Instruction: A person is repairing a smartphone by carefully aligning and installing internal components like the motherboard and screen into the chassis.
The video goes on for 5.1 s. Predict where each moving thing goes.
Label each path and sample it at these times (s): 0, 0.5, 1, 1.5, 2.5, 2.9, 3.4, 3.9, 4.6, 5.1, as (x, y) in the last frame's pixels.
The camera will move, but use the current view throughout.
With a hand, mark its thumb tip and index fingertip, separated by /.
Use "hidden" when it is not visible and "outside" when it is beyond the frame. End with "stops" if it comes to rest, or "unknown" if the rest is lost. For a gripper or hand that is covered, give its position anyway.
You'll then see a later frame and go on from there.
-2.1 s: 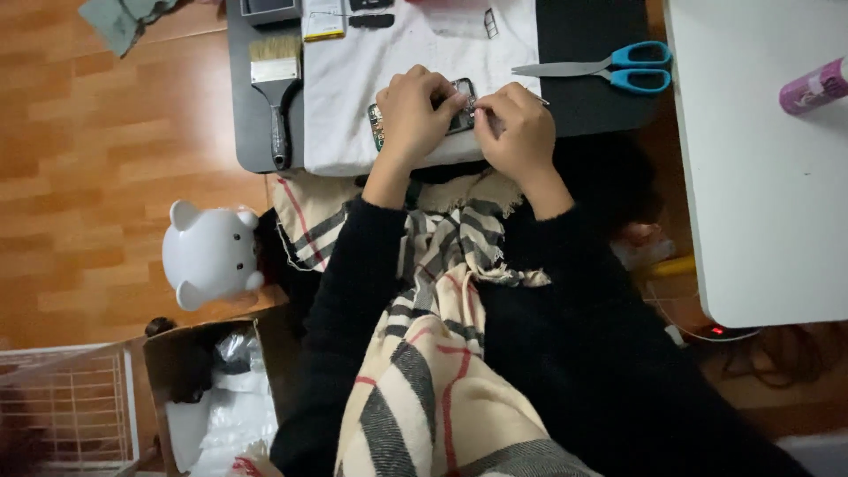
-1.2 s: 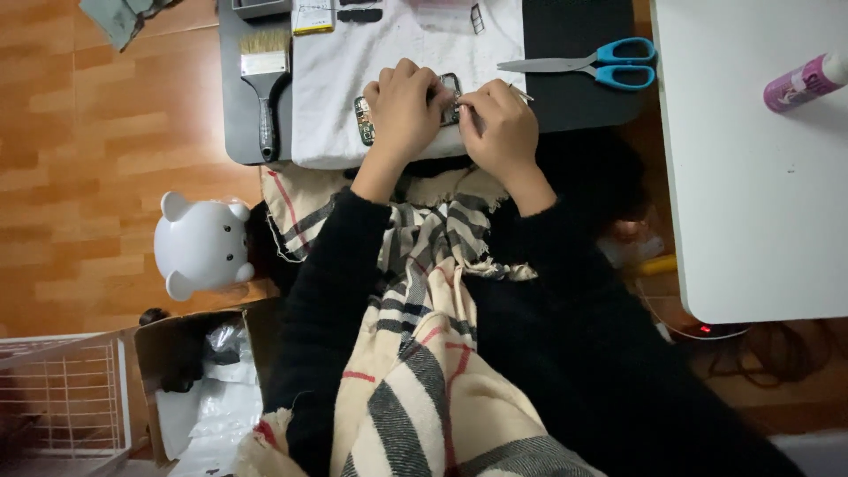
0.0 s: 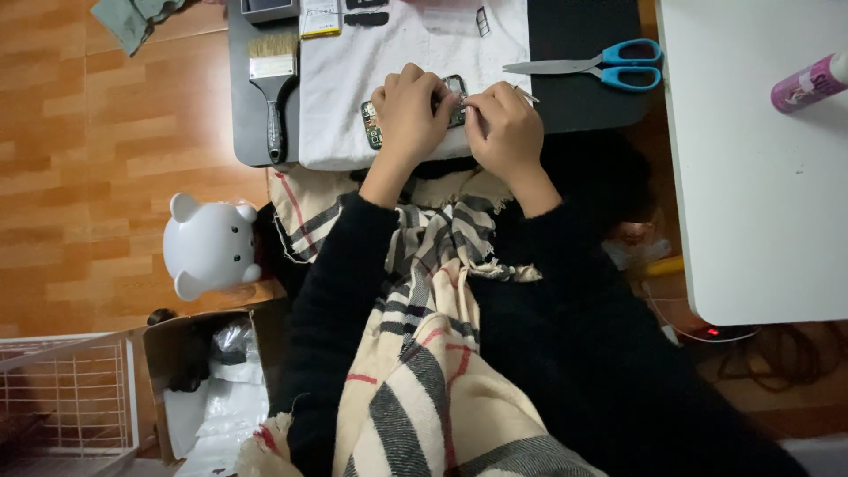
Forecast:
left hand: (452, 95)/(443, 104) (453, 92)/(443, 101) (400, 82)/(399, 90) (380, 139)/(370, 117) (379, 142)/(365, 117) (371, 142)/(363, 118) (373, 144)/(364, 119) (373, 144)/(366, 118) (385, 127)/(381, 109) (392, 128)/(385, 114)
right hand: (473, 105)/(467, 103) (473, 105)/(467, 103) (472, 105)/(467, 103) (407, 132)/(395, 120) (382, 125)/(384, 110) (383, 120)/(381, 113) (385, 121)/(377, 106) (384, 123)/(380, 109) (397, 128)/(391, 110) (433, 119)/(421, 106)

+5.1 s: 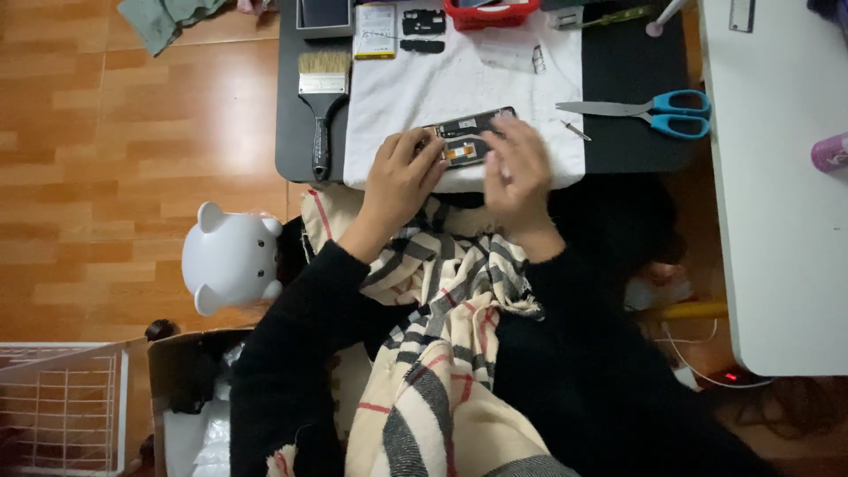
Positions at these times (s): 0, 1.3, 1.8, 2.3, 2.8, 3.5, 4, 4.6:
right hand: (494, 151)/(482, 137) (519, 142)/(513, 133) stops

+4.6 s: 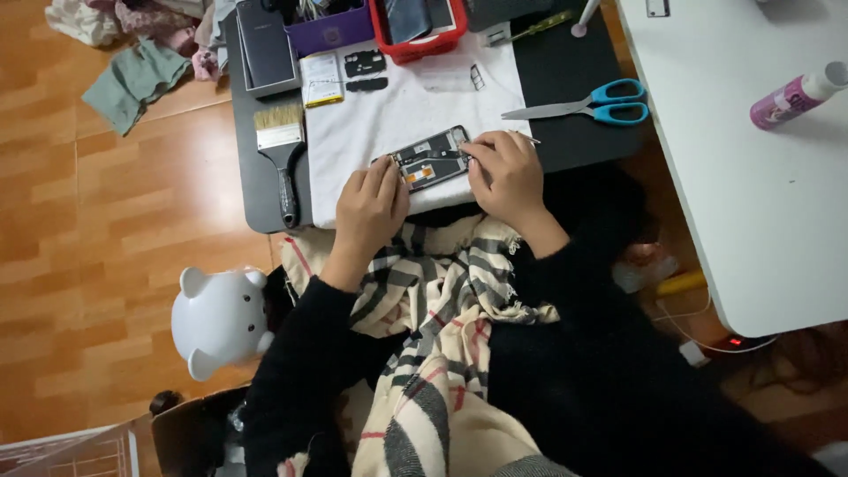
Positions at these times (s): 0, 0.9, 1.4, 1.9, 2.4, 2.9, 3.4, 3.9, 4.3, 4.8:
left hand: (412, 182)/(401, 165) (404, 176)/(397, 176) (405, 169)/(396, 174) (407, 172)/(397, 173) (407, 178)/(401, 171) (408, 175)/(407, 164) (405, 182)/(398, 168) (403, 197)/(393, 170) stops
right hand: (472, 158)/(462, 149) (472, 159)/(463, 148) (470, 159)/(461, 147) (470, 158)/(460, 148) (470, 159)/(461, 148) (471, 161)/(460, 150) (472, 162)/(462, 151) (411, 169)/(397, 161) (403, 156)/(393, 159) (407, 160)/(396, 159)

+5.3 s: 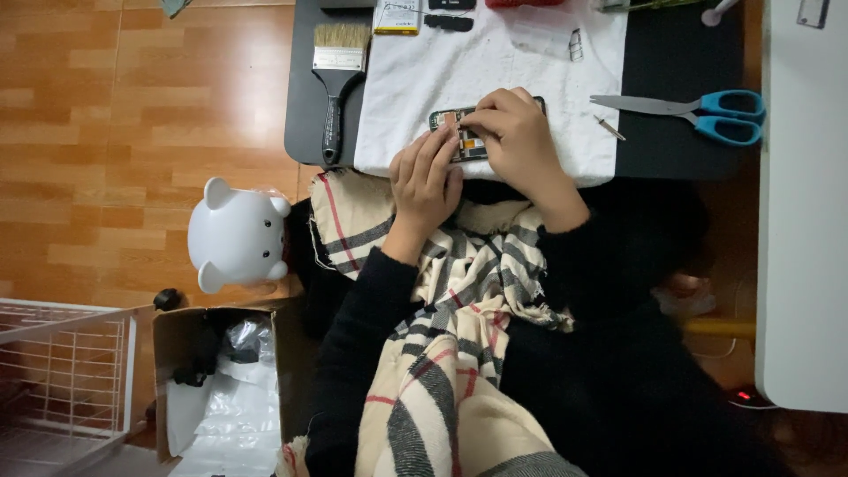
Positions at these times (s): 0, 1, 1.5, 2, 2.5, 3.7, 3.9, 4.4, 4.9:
small SIM card tray: (575, 45) (575, 45) (575, 45) (575, 45) (575, 45) (572, 53) (574, 50) (581, 63) (578, 56)
left hand: (456, 164)/(456, 138) (456, 162)/(455, 137) (459, 165)/(456, 140) (460, 166)/(455, 139) (466, 158)/(453, 123) (453, 113)/(457, 68) (417, 51)/(442, 17) (434, 34)/(437, 20) (426, 25)/(437, 27)
right hand: (474, 122)/(460, 120) (462, 121)/(467, 132) (473, 126)/(463, 141) (489, 124)/(462, 135) (501, 126)/(469, 116) (570, 59)/(566, 25) (569, 50)/(565, 24) (569, 44)/(562, 33) (722, 14)/(702, 1)

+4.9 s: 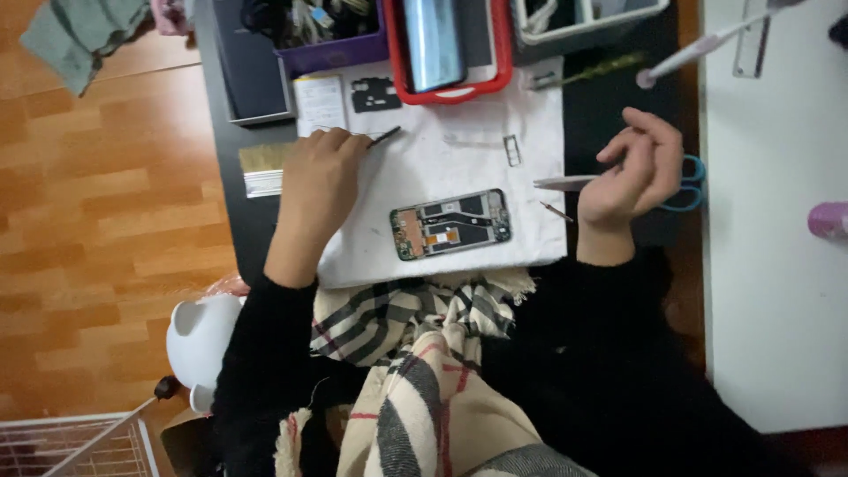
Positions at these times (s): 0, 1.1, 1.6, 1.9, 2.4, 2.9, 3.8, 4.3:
white phone battery with yellow edge: (321, 106) (321, 106) (328, 114) (325, 115) (328, 123) (273, 148) (437, 223) (457, 228)
narrow black plastic speaker cover: (382, 138) (372, 156) stops
left hand: (351, 149)/(363, 145) (335, 205)/(352, 189) (331, 146)/(319, 103) (321, 141)/(327, 101) (332, 126)/(320, 103) (230, 158)/(224, 150) (436, 272)/(413, 231) (434, 264)/(424, 236)
right hand: (643, 140)/(622, 121) (634, 147)/(605, 137) (622, 140)/(591, 130) (598, 139)/(568, 134) (574, 145)/(543, 145) (569, 142)/(538, 144) (442, 202)/(405, 211) (440, 222)/(414, 223)

